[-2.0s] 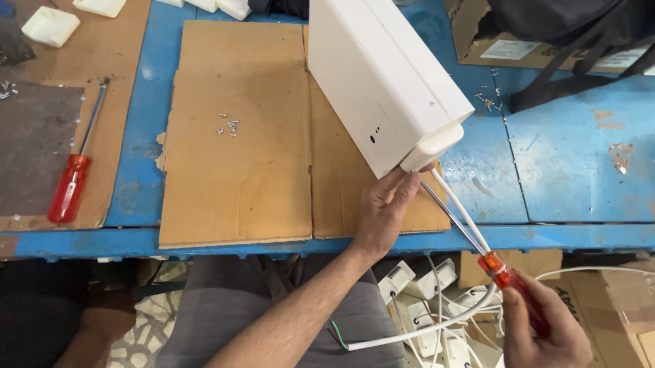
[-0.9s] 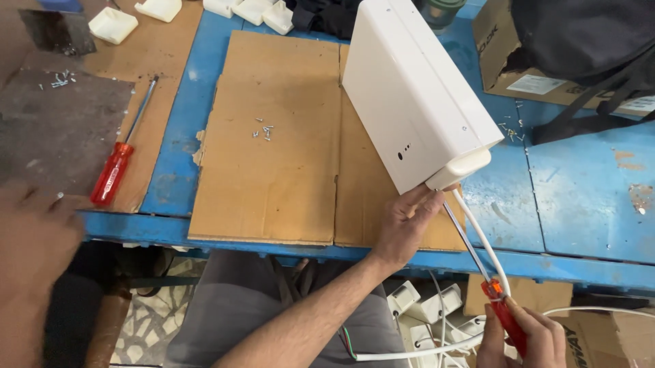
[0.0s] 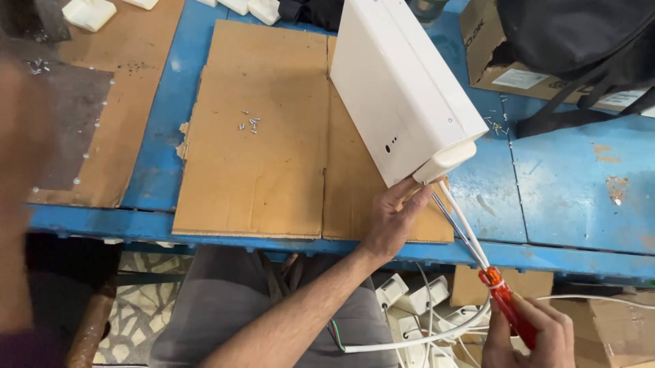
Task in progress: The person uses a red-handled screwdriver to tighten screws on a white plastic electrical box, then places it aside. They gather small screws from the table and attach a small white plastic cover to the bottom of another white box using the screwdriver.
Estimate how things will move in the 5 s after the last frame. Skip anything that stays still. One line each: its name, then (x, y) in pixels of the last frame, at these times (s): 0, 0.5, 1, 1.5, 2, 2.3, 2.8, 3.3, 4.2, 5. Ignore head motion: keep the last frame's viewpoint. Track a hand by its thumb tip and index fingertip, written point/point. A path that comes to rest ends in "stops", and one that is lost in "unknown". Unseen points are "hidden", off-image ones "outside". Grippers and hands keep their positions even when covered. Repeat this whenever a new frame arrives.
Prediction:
red-handled screwdriver: (485, 270) (506, 293) (481, 273) (487, 273) (478, 266) (475, 272) (478, 267) (468, 271) (462, 270) (483, 262)
left hand: (428, 193)/(438, 176) (431, 205)/(434, 180) (425, 208)/(432, 178) (426, 211)/(430, 172) (424, 210)/(428, 174) (423, 209)/(429, 173) (422, 207)/(427, 173) (419, 204)/(429, 175) (420, 203)/(431, 184) (423, 198)/(428, 166)
right hand: (493, 300)/(512, 294) (533, 331)/(537, 316) (508, 313)/(516, 308) (518, 295)/(500, 293) (485, 297)/(502, 270) (492, 301)/(506, 278) (485, 297)/(501, 266) (476, 295)/(485, 271) (466, 292)/(477, 276) (522, 302)/(506, 301)

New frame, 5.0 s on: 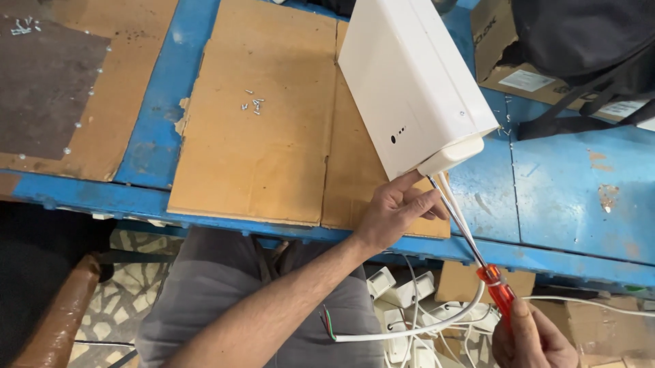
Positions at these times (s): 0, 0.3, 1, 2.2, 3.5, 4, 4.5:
red-handled screwdriver: (481, 264) (480, 265) (470, 267) (474, 269) (481, 267) (481, 276) (495, 280)
left hand: (433, 196)/(439, 164) (434, 196)/(439, 165) (430, 197)/(435, 165) (430, 195)/(439, 168) (432, 195)/(439, 172) (441, 201)/(445, 172) (443, 202)/(447, 174)
right hand: (518, 305)/(501, 303) (503, 307)/(510, 296) (509, 296)/(476, 281) (493, 304)/(492, 296) (499, 308)/(518, 294) (521, 316)/(499, 320) (509, 317)/(523, 299)

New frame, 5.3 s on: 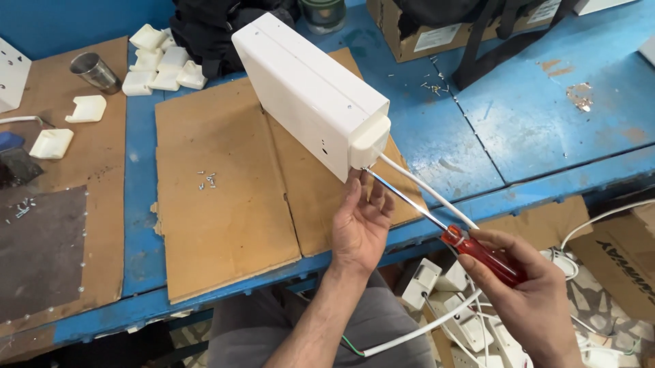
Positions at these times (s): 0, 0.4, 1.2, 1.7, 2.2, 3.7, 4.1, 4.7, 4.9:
red-handled screwdriver: (446, 230) (450, 234) (431, 223) (443, 232) (431, 221) (478, 254) (493, 221) (520, 157) (519, 142)
left hand: (356, 186)/(358, 163) (360, 187)/(366, 157) (372, 190)/(367, 163) (364, 186)/(362, 163) (363, 186)/(361, 161) (363, 191)/(379, 188) (380, 198)/(390, 197) (414, 219)/(418, 219) (421, 229)/(424, 225)
right hand: (470, 260)/(476, 236) (472, 260)/(471, 244) (440, 245)/(440, 218) (469, 236)/(443, 232) (440, 241)/(439, 218) (501, 271)/(497, 260) unknown

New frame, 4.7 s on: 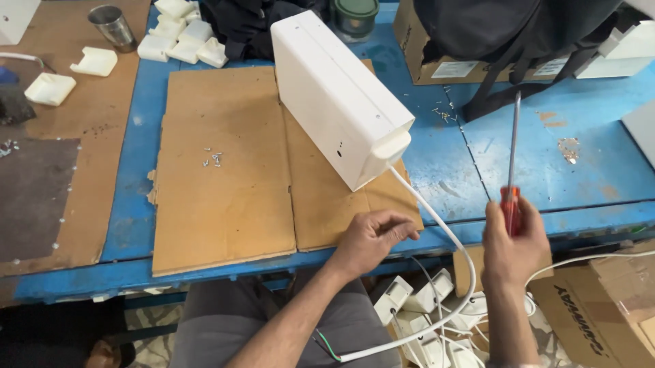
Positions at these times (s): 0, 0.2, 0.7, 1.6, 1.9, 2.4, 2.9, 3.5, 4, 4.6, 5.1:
red-handled screwdriver: (511, 184) (510, 171) (502, 170) (502, 177) (501, 173) (498, 173) (498, 173) (399, 278) (393, 274) (394, 274) (439, 268)
small silver screw: hidden hidden hidden hidden hidden hidden hidden (326, 199) (326, 202) (329, 201) (390, 182)
left hand: (409, 225)/(412, 226) (414, 236)/(417, 232) (434, 191)/(436, 167) (191, 159)/(190, 148) (198, 152)/(198, 149) (207, 154)/(206, 154) (238, 163)/(233, 162) (313, 196)/(325, 199) (315, 195)/(324, 201) (319, 193)/(331, 198) (363, 197)/(365, 167)
right hand: (490, 205)/(507, 197) (489, 186)/(494, 186) (484, 184)/(493, 187) (485, 192)/(494, 191) (483, 196)/(493, 194) (479, 192)/(490, 193) (477, 192)/(486, 193) (418, 306)/(425, 286) (401, 302)/(411, 279) (400, 302)/(413, 276) (448, 295)/(448, 283)

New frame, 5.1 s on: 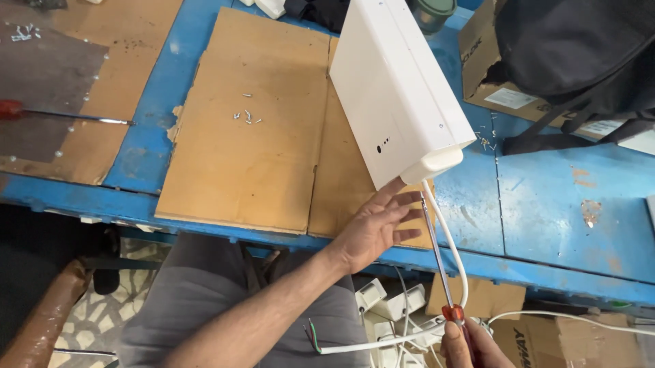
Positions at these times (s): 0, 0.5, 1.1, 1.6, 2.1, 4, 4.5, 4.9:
red-handled screwdriver: (447, 296) (454, 289) (474, 282) (486, 278) (469, 277) hidden hidden hidden
white electrical box with cable: (399, 92) (399, 92) (399, 92) (399, 92) (399, 92) (403, 106) (405, 113) (405, 114)
small silver screw: (422, 195) (418, 190) (435, 191) (445, 191) hidden hidden hidden hidden
left hand: (405, 208)/(414, 176) (404, 214)/(411, 181) (400, 217)/(408, 183) (403, 218)/(410, 184) (400, 217)/(405, 177) (433, 23)/(415, 10) (427, 28)/(410, 19) (423, 28)/(406, 17)
right hand: (450, 326)/(452, 314) (458, 315)/(463, 302) unknown

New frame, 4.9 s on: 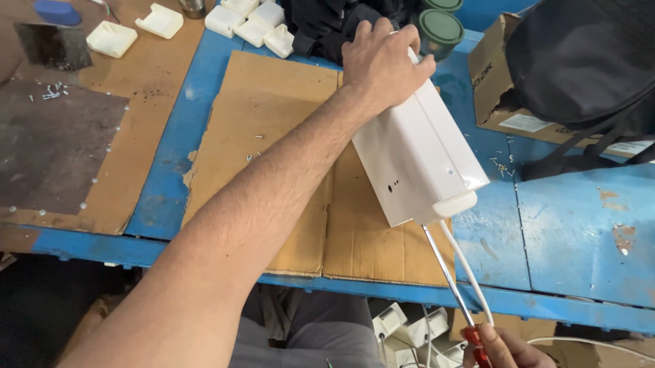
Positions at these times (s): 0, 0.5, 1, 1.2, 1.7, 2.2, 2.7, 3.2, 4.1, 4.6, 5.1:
red-handled screwdriver: hidden (464, 316) (466, 316) (462, 316) (466, 317) (468, 316) (463, 315) (464, 315) (523, 306) (517, 303) (523, 321)

